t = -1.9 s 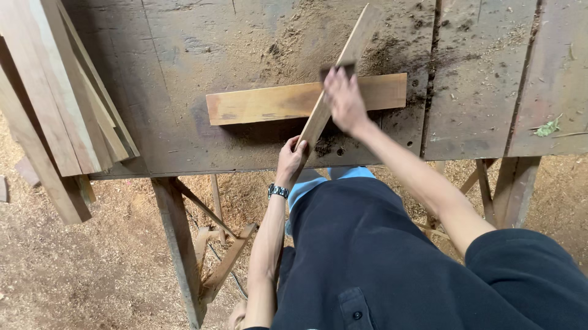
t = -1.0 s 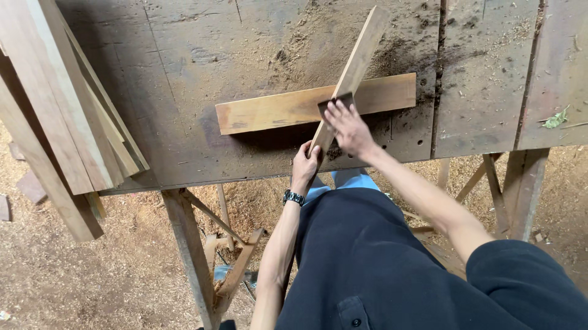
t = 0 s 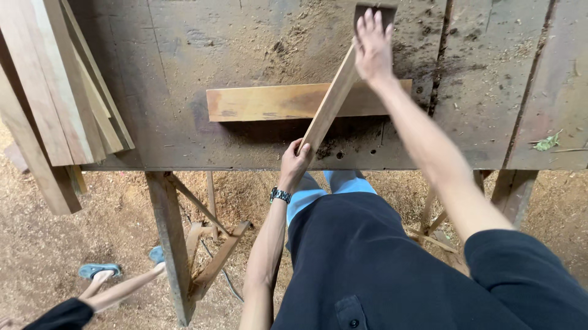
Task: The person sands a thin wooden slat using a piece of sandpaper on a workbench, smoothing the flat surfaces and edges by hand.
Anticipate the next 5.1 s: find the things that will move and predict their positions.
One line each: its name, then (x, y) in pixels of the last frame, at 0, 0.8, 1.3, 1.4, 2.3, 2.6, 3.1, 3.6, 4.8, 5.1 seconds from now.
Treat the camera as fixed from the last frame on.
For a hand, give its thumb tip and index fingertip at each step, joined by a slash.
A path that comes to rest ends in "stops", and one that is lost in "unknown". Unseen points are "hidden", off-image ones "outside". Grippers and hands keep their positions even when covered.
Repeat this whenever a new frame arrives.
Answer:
thin wooden slat: (331, 104) (327, 107) (327, 106) (323, 104) (316, 116) (315, 115) (304, 127) (309, 127) (313, 122) (314, 119)
dark sandpaper piece: (375, 19) (343, 84) (358, 38) (329, 98) (324, 107) (334, 92) (332, 86) (332, 85) (368, 50) (356, 76)
left hand: (308, 144)/(304, 139) (306, 144)/(304, 139) (305, 143)/(303, 138) (303, 141)/(300, 135) (292, 142)/(289, 139) (292, 139)/(287, 134) (280, 154)/(280, 150) (282, 158)/(281, 154) (284, 155)/(283, 150) (284, 154)/(283, 149)
right hand: (355, 36)/(360, 17) (332, 103)/(331, 85) (341, 58)/(344, 38) (319, 119)/(318, 101) (309, 121)/(313, 103) (317, 102)/(325, 84) (315, 102)/(320, 85) (331, 95)/(334, 77) (350, 58)/(356, 43) (340, 83)/(345, 67)

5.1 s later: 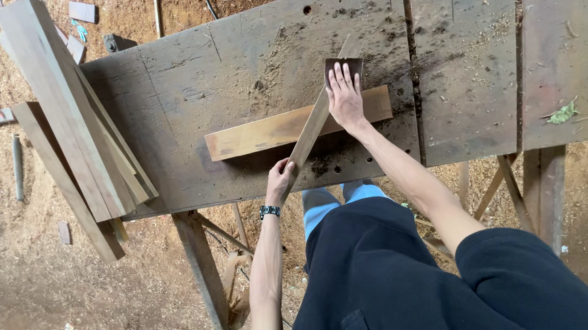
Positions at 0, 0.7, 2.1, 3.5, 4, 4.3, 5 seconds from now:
thin wooden slat: (314, 125) (320, 121) (306, 134) (300, 138) (300, 130) stops
dark sandpaper piece: (344, 73) (357, 34) (332, 82) (344, 50) (338, 46) (337, 54) (338, 45)
left hand: (292, 164)/(291, 159) (295, 162)/(294, 158) (291, 160)/(289, 157) (287, 168)/(278, 152) (312, 125)/(315, 108) (314, 125)/(316, 107) (314, 122)/(318, 104)
right hand: (329, 85)/(332, 68) (340, 47)/(344, 31) (320, 93)/(325, 78) (327, 59)/(333, 45) (326, 63)/(328, 51) (324, 68)/(328, 55) (324, 56)/(328, 43)

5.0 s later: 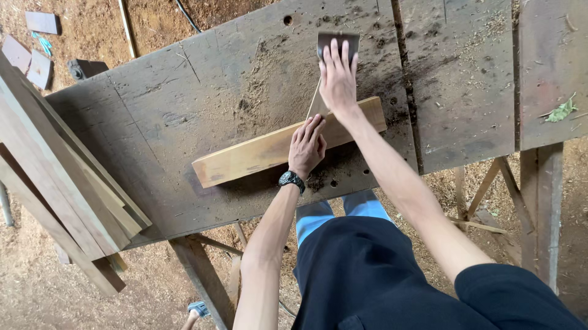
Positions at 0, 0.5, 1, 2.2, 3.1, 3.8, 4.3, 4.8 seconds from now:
dark sandpaper piece: (337, 49) (337, 57) (343, 53) (343, 38) (336, 51) (326, 36) (324, 41) (325, 46)
right hand: (323, 62)/(326, 47) (325, 71)/(329, 56) (336, 68)/(338, 55) (339, 59)/(341, 44) (328, 71)/(330, 57) (317, 55)/(321, 40) (313, 60)/(317, 44) (313, 63)/(318, 47)

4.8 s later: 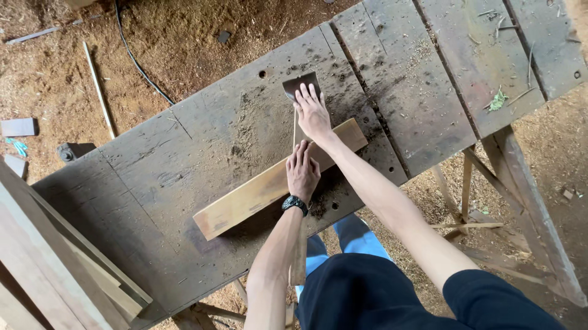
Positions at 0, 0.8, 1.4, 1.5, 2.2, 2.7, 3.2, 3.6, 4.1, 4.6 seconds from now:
thin wooden slat: (301, 177) (304, 176) (307, 167) (307, 164) (302, 167) (309, 165) (312, 167) (307, 173) (304, 181) (306, 184)
dark sandpaper piece: (302, 89) (306, 107) (306, 78) (306, 69) (295, 115) (300, 109) (299, 100) (306, 92) (306, 97) (311, 100)
left hand: (312, 160)/(306, 143) (315, 159)/(309, 140) (317, 152)/(312, 133) (318, 152)/(313, 133) (315, 145)/(309, 130) (322, 144)/(317, 129) (322, 151)/(317, 133) (319, 158)/(315, 138) (312, 162)/(310, 145) (317, 162)/(315, 145)
right hand: (296, 103)/(297, 92) (305, 121)/(303, 108) (308, 96)/(302, 85) (307, 89)/(302, 78) (312, 118)/(295, 122) (315, 111)/(301, 116) (310, 105)/(295, 112) (315, 106)/(309, 99) (307, 113)/(305, 100) (314, 118)/(311, 107)

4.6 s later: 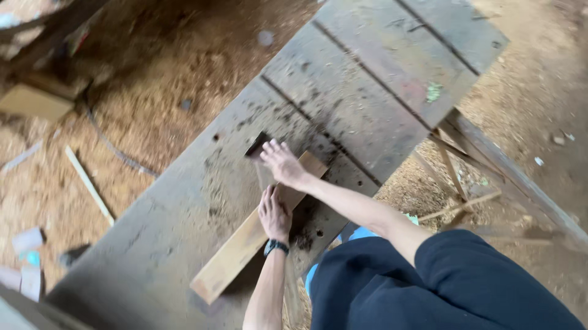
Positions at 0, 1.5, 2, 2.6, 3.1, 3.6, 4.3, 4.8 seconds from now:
thin wooden slat: (277, 226) (271, 219) (273, 207) (275, 201) (276, 199) (275, 201) (274, 202) (271, 206)
dark sandpaper piece: (261, 148) (270, 127) (259, 113) (258, 117) (259, 115) (260, 124) (260, 116) (256, 122)
left hand: (282, 203)/(274, 188) (279, 201)/(270, 184) (280, 193)/(271, 176) (281, 187)/(273, 171) (282, 185)/(275, 169) (283, 188)/(276, 171) (282, 189)/(275, 171) (279, 190)/(271, 174)
right hand: (269, 163)/(263, 153) (267, 139)/(268, 135) (261, 126)/(263, 120) (256, 127)/(258, 123) (256, 126)/(256, 120) (263, 138)/(260, 129) (260, 126)/(260, 119) (254, 135)/(254, 127)

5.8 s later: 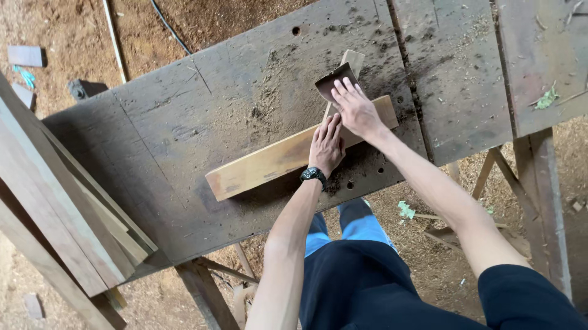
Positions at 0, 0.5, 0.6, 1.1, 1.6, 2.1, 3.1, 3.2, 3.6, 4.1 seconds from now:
dark sandpaper piece: (338, 84) (341, 79) (351, 43) (356, 43) (354, 68) (349, 86) (357, 52) (359, 43) (361, 46) (404, 98)
right hand: (336, 101)/(335, 88) (349, 93)/(341, 81) (355, 64)/(348, 51) (359, 64)/(352, 54) (358, 89)/(352, 75) (351, 99)/(347, 82) (344, 70)/(348, 51) (346, 63)/(351, 46) (348, 63)/(353, 45) (428, 100)/(414, 95)

